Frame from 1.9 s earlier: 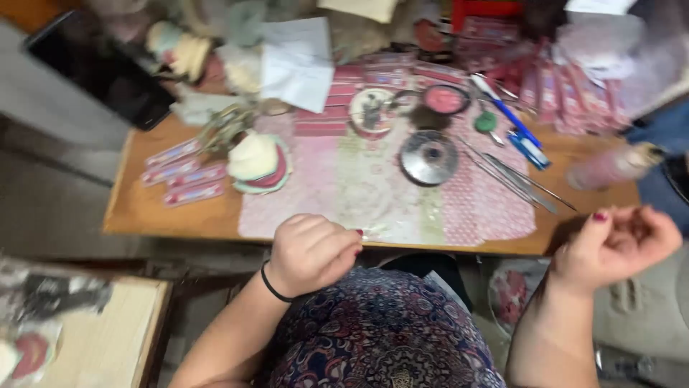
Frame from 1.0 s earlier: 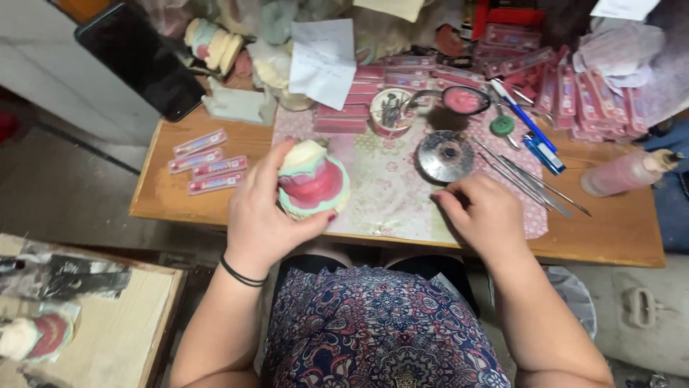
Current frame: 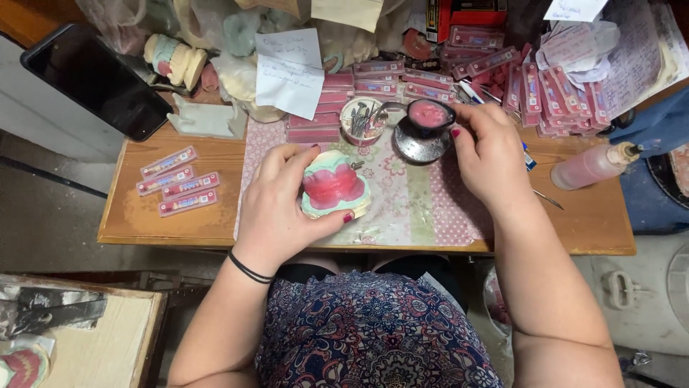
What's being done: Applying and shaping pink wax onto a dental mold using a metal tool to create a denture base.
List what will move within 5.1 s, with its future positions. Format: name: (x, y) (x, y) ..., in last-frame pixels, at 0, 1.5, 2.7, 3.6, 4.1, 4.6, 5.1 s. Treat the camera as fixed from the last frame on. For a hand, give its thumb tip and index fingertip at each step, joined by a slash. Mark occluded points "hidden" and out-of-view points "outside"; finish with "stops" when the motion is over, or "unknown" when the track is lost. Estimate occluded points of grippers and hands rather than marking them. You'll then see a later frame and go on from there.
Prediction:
dental mold with pink wax: (334, 186) (354, 195) (357, 181) stops
slim metal wax spatula: hidden (477, 164) (480, 149) stops
left hand: (345, 214)/(317, 152) (355, 230)/(346, 162) (362, 211)/(347, 150) (361, 215)/(350, 145) (359, 215)/(349, 143) (358, 216)/(353, 147) (358, 217)/(354, 147)
right hand: (459, 128)/(453, 107) (485, 187)/(486, 179) (478, 146)/(462, 136) (486, 146)/(470, 138) (482, 147)/(468, 138) (478, 150)/(461, 142) (481, 146)/(467, 137)

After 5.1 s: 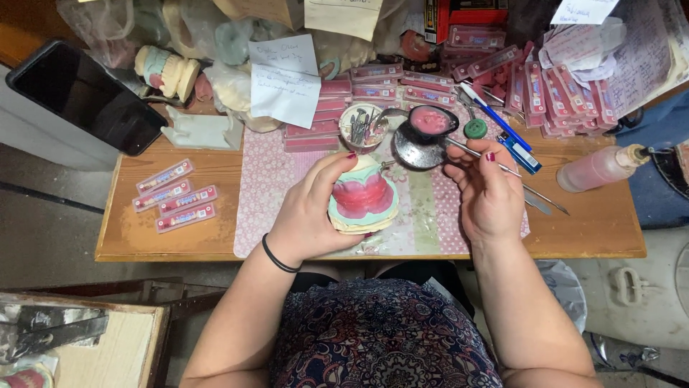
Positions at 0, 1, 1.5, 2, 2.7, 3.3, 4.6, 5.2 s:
slim metal wax spatula: (483, 157) (483, 158) (483, 158) (485, 165) (476, 171) (481, 168) (481, 161) (482, 162)
left hand: (360, 230)/(355, 160) (361, 230)/(354, 164) (364, 229)/(355, 167) (374, 230)/(360, 178) (374, 233)/(339, 190) (370, 232)/(351, 180) (365, 230)/(359, 167) (364, 229)/(354, 166)
right hand: (487, 153)/(471, 144) (491, 153)/(475, 144) (492, 153)/(475, 146) (481, 159)/(480, 154) (474, 167)/(476, 163) (477, 164)/(477, 159) (491, 156)/(471, 145) (491, 156)/(471, 145)

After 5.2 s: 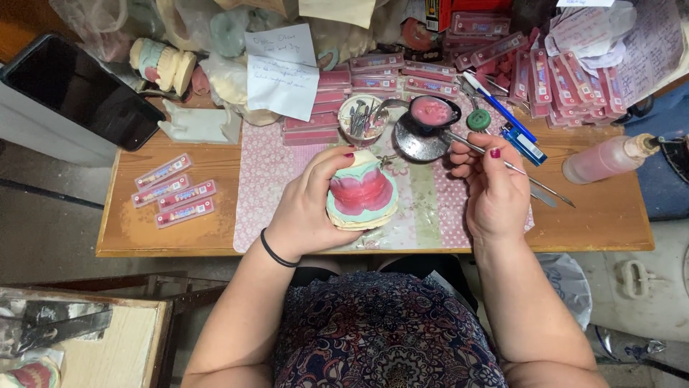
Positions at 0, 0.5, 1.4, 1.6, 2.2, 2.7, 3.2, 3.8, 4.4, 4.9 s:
slim metal wax spatula: (484, 153) (483, 152) (484, 153) (484, 153) (484, 146) (485, 148) (483, 150) (483, 149) (480, 188) (449, 224)
right hand: (494, 147)/(473, 136) (493, 148)/(474, 137) (494, 148)/(476, 138) (494, 148)/(476, 138) (499, 147)/(481, 138) (499, 148)/(481, 139) (497, 149)/(481, 141) (497, 148)/(481, 139) (492, 181)/(470, 178) (454, 230)/(446, 223)

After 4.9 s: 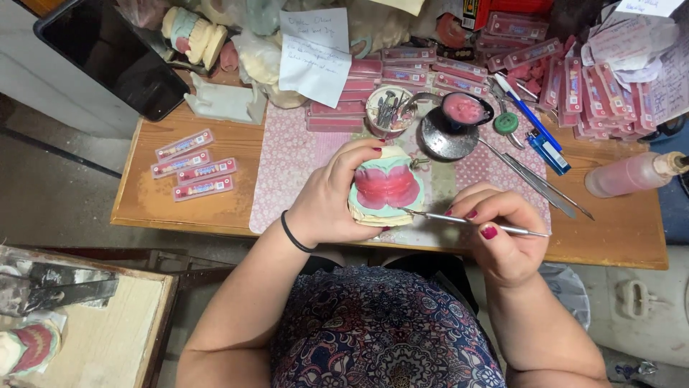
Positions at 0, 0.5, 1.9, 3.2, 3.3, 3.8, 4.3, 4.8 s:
slim metal wax spatula: (478, 223) (528, 142) (472, 200) (521, 142) (521, 152) (465, 205) (510, 167) (522, 142)
left hand: (385, 221)/(381, 152) (384, 218)/(379, 151) (377, 216)/(375, 148) (374, 219)/(378, 149) (375, 219)/(377, 149) (366, 217)/(379, 144) (373, 221)/(375, 149) (381, 220)/(373, 151)
right hand: (483, 228)/(474, 221) (544, 138)/(528, 136) (480, 201)/(468, 196) (538, 140)/(523, 137) (533, 149)/(523, 148) (469, 209)/(459, 202) (518, 170)/(510, 165) (536, 138)/(522, 136)

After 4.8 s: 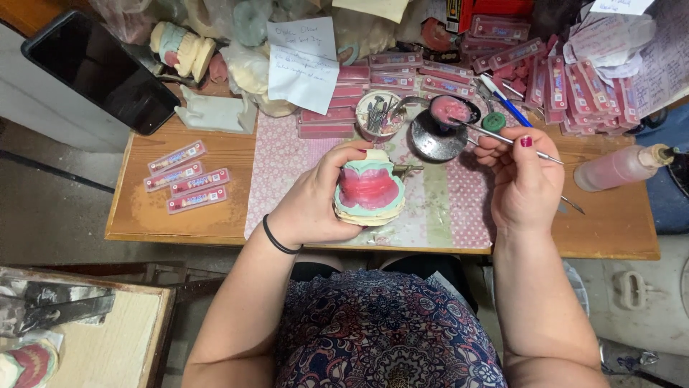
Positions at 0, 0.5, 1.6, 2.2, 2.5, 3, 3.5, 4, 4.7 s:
slim metal wax spatula: (508, 141) (506, 142) (451, 206) (512, 138) (509, 140) (502, 169) (458, 199) (465, 192) (522, 139)
left hand: (373, 224)/(362, 156) (372, 224)/(361, 155) (360, 221)/(365, 154) (372, 223)/(362, 155) (371, 223)/(362, 155) (368, 221)/(361, 154) (360, 221)/(365, 153) (361, 222)/(366, 154) (371, 222)/(362, 155)
right hand: (521, 136)/(508, 135) (521, 137)/(505, 136) (458, 210)/(448, 205) (525, 132)/(508, 131) (523, 134)/(505, 134) (511, 162)/(493, 164) (465, 203)/(450, 197) (466, 197)/(453, 191) (539, 133)/(518, 130)

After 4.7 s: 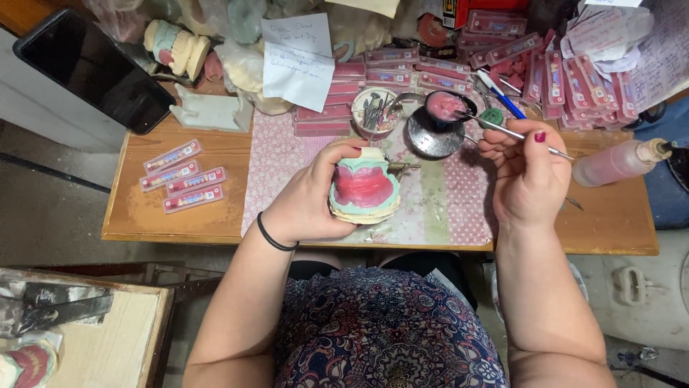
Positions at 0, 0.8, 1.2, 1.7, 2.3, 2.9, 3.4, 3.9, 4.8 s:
slim metal wax spatula: (517, 136) (503, 144) (503, 143) (501, 143) (503, 140) (502, 143) (502, 142) (502, 144) (458, 188)
left hand: (366, 221)/(356, 154) (355, 221)/(359, 154) (356, 221)/(359, 154) (357, 220)/(359, 152) (361, 223)/(358, 148) (353, 224)/(361, 145) (352, 223)/(361, 149) (366, 224)/(362, 148) (355, 224)/(362, 147)
right hand: (534, 130)/(514, 127) (518, 134)/(489, 129) (510, 136)/(489, 128) (504, 138)/(490, 128) (510, 138)/(500, 134) (512, 141)/(500, 134) (513, 141)/(499, 134) (513, 145)/(502, 138) (459, 194)/(452, 188)

